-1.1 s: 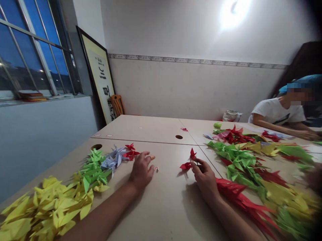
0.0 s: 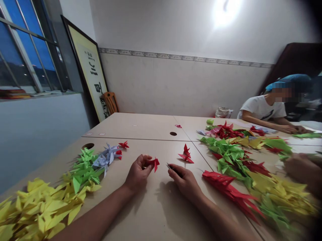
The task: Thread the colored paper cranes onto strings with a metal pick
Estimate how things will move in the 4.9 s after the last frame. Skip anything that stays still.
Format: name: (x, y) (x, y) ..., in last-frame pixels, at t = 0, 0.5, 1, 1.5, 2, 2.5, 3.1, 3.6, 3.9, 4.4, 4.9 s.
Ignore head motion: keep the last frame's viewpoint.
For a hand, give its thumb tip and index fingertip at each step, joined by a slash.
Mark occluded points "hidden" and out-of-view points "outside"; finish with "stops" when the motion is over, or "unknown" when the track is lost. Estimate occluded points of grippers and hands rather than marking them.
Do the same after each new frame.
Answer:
dark-handled metal pick: (175, 170) (171, 172) (168, 175) (169, 173) (170, 174) (176, 171) (193, 159) (184, 162) (178, 164) (169, 177) (170, 171)
red paper crane: (154, 163) (159, 167) (154, 165) (156, 161) (161, 166) (159, 163) (183, 155) stops
red paper crane: (124, 145) (124, 145) (124, 145) (124, 145) (124, 145) (124, 145) (124, 145) (140, 151) (151, 155) (157, 171) (155, 163)
left hand: (154, 164)/(154, 160) (158, 168)/(159, 165) (154, 162)/(152, 159) (156, 163)/(153, 159) (161, 167)/(158, 164) (160, 165)/(155, 161) (145, 156)/(149, 150) unknown
right hand: (170, 169)/(166, 166) (167, 172)/(162, 169) (164, 175)/(160, 175) (165, 174)/(160, 169) (166, 173)/(161, 168) (167, 170)/(167, 172) (184, 156)/(184, 159) (177, 159)/(176, 159) (173, 164)/(171, 158) (166, 177)/(161, 172) (168, 172)/(163, 170)

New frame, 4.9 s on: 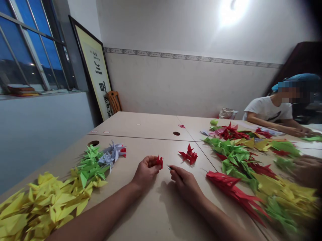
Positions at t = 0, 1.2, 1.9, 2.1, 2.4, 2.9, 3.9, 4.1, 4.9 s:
dark-handled metal pick: (174, 171) (175, 172) (189, 162) (189, 163) (190, 164) (176, 171) (175, 173) (175, 173) (188, 161)
red paper crane: (159, 162) (164, 167) (188, 156) (188, 156) (188, 156) hidden hidden hidden hidden
red paper crane: (123, 151) (123, 151) (125, 152) (125, 152) (126, 153) (159, 162) (156, 165) (159, 169) (178, 160)
left hand: (162, 165)/(159, 160) (166, 168)/(161, 161) (129, 155)/(130, 155) (124, 152)/(127, 155) (124, 149)/(128, 150) (159, 161)/(157, 156) (156, 166)/(157, 151) (158, 169)/(161, 151) (148, 161)/(152, 153)
right hand: (172, 171)/(166, 169) (168, 171)/(168, 172) (184, 160)/(184, 160) (184, 160)/(184, 161) (184, 161)/(183, 161) (171, 171)/(167, 166) (171, 172)/(167, 168) (168, 173)/(166, 166) (182, 157)/(183, 155)

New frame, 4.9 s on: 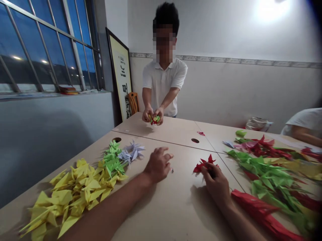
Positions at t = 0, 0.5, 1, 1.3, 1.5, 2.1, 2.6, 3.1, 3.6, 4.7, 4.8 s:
dark-handled metal pick: (210, 171) (209, 172) (205, 173) (205, 173) (205, 173) (190, 177) (191, 179) (191, 182) (192, 183) (223, 169) (218, 170)
pale blue paper crane: hidden hidden hidden (138, 152) (145, 153) (179, 158) (183, 162) (180, 163) (186, 168) (213, 171) (208, 175)
left hand: (168, 164)/(172, 156) (141, 156)/(140, 149) (132, 159)/(134, 153) (133, 156)/(135, 156) unknown
right hand: (204, 167)/(205, 164) (202, 169)/(201, 167) (199, 170)/(198, 168) (199, 170)/(197, 169) (198, 170)/(197, 169) (186, 175)/(181, 171) (185, 176)/(179, 172) (186, 181)/(181, 178) (185, 179)/(184, 189) (215, 164)/(217, 159) (212, 166)/(212, 159)

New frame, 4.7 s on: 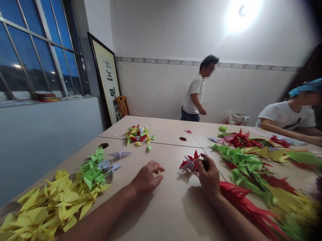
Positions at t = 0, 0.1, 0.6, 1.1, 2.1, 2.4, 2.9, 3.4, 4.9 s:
dark-handled metal pick: (205, 163) (201, 165) (190, 168) (188, 171) (173, 178) (177, 173) (178, 177) (181, 177) (181, 177)
pale blue paper crane: (120, 154) (120, 154) (123, 155) (133, 147) (167, 163) (163, 160) (171, 169) (172, 168) (177, 166)
left hand: (160, 174)/(164, 170) (153, 166)/(158, 161) (121, 157)/(122, 154) (133, 152)/(134, 150) (167, 165)/(166, 164) (163, 166)/(162, 164) (164, 173)/(170, 173) (171, 174)/(172, 175) (122, 164)/(121, 161)
right hand: (198, 159)/(200, 155) (195, 161)/(196, 155) (186, 167)/(182, 163) (181, 169)/(179, 162) (168, 176)/(168, 185) (173, 173)/(170, 177) (175, 176)/(170, 174) (173, 175)/(172, 170) (177, 178)/(172, 174)

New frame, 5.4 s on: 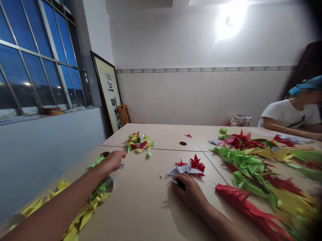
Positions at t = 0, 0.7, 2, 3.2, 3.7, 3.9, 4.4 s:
dark-handled metal pick: (180, 183) (175, 181) (176, 185) (193, 172) (185, 178) (183, 178) (174, 185)
pale blue paper crane: (121, 165) (161, 173) (166, 179) (184, 175) (189, 177) (191, 177) (196, 179)
pale blue paper crane: hidden (105, 172) (105, 172) (105, 172) (112, 180) (114, 183) (159, 179)
left hand: (125, 158)/(129, 156) (163, 174)/(159, 167) (168, 177)/(167, 175) (171, 189)/(173, 183) (117, 177)/(128, 174) (108, 186)/(114, 187) (155, 180)/(162, 171)
right hand: (177, 183)/(171, 178) (171, 180)/(167, 181) (171, 183)/(165, 178) (185, 172)/(188, 164) (182, 178)/(178, 173) (181, 178)/(177, 174) (171, 187)/(167, 177)

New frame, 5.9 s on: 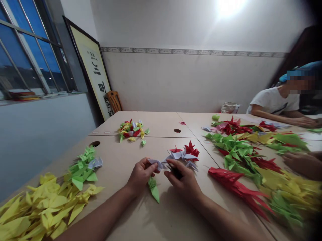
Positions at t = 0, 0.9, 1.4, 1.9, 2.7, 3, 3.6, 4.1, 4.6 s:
dark-handled metal pick: (175, 171) (171, 171) (168, 174) (170, 174) (166, 168) (169, 157) (171, 156) (169, 157) (161, 161)
pale blue paper crane: (159, 164) (175, 160) (175, 160) (175, 160) hidden hidden hidden hidden hidden
green paper crane: (153, 188) (156, 173) (156, 168) (155, 170) (139, 163) (141, 158) (146, 157) (146, 157) hidden
pale blue paper crane: (96, 163) (96, 163) (96, 163) (96, 163) (96, 163) (96, 163) (96, 163) (106, 154) (149, 154)
left hand: (159, 164)/(157, 166) (156, 171)/(156, 170) (155, 166)/(154, 166) (156, 169)/(156, 164) (141, 162)/(143, 160) (143, 159)/(146, 158) (114, 155)/(122, 148) (108, 152)/(112, 151) (150, 155)/(149, 152)
right hand: (168, 173)/(165, 163) (168, 172)/(164, 166) (164, 176)/(159, 171) (164, 174)/(161, 171) (163, 172)/(160, 165) (167, 158)/(164, 155) (168, 158)/(166, 156) (165, 158)/(164, 152) (156, 161)/(153, 158)

